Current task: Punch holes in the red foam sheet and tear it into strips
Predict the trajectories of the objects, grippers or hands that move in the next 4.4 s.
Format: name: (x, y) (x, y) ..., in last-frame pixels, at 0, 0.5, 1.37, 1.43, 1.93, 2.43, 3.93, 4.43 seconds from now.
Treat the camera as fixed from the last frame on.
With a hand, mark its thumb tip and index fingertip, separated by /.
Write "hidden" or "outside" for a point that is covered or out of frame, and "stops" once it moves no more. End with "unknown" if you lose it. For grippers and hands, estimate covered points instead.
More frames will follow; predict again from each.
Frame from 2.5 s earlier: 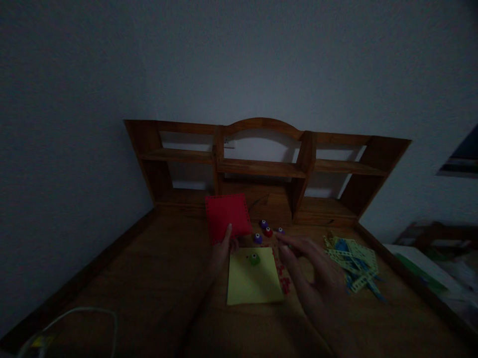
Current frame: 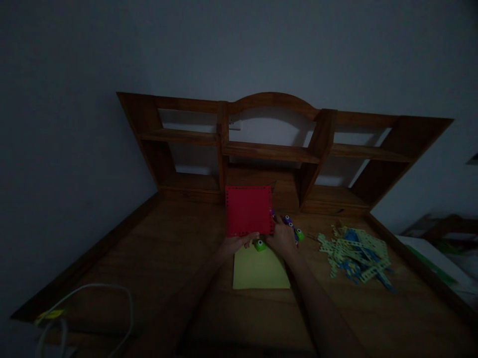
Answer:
red foam sheet: (249, 210) (251, 210) (252, 210) (249, 208) (225, 201) (239, 202) (240, 197) (242, 197)
red craft punch: (296, 246) (296, 246) (296, 246) (296, 246) (296, 246) (296, 246) (287, 213) (276, 217)
left hand: (255, 233)/(248, 242) (257, 235)/(248, 243) (255, 231)/(248, 242) (253, 228)/(246, 241) (232, 213)/(238, 222) (243, 218)/(247, 231) (252, 225)/(250, 225) (246, 214)/(250, 229)
right hand: (266, 231)/(266, 219) (269, 230)/(268, 221) (266, 231)/(265, 223) (266, 231)/(265, 220) (311, 222)/(304, 221) (291, 243)/(297, 250) (293, 214)/(285, 214) (275, 223)/(277, 218)

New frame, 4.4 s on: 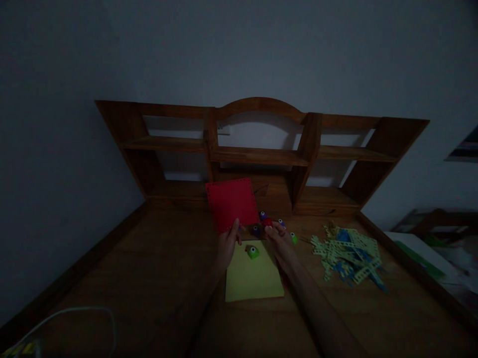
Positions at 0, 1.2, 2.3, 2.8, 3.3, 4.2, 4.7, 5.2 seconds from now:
red foam sheet: (232, 204) (229, 209) hidden (237, 212) (239, 213) (243, 215) (244, 215) (248, 212)
red craft punch: (267, 223) (258, 231) (257, 231) (259, 231) (259, 232) (259, 233) (260, 233) (264, 232)
right hand: (267, 229)/(269, 223) (253, 238)/(259, 230) (255, 238)/(258, 228) (257, 236)/(260, 230) (262, 232)/(259, 231) (261, 232)/(260, 233) (261, 233)/(260, 232) (266, 230)/(266, 231)

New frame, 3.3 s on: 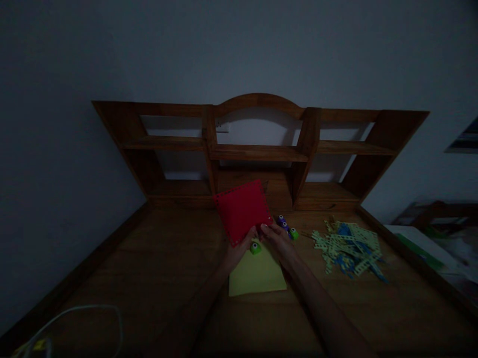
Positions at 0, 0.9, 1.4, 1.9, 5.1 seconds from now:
red craft punch: (261, 228) (260, 229) (261, 229) (265, 228) (288, 213)
right hand: (263, 228)/(260, 227) (262, 228)/(261, 229) (262, 229)/(262, 228) (267, 226)/(267, 227) (288, 213)/(287, 210)

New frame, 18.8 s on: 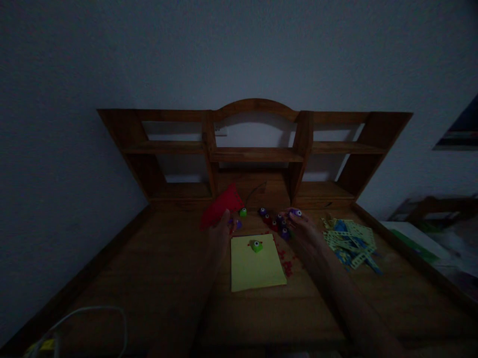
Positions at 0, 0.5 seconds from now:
purple craft punch: (296, 214) (302, 245)
right hand: (291, 216)/(288, 210) (299, 252)/(298, 244)

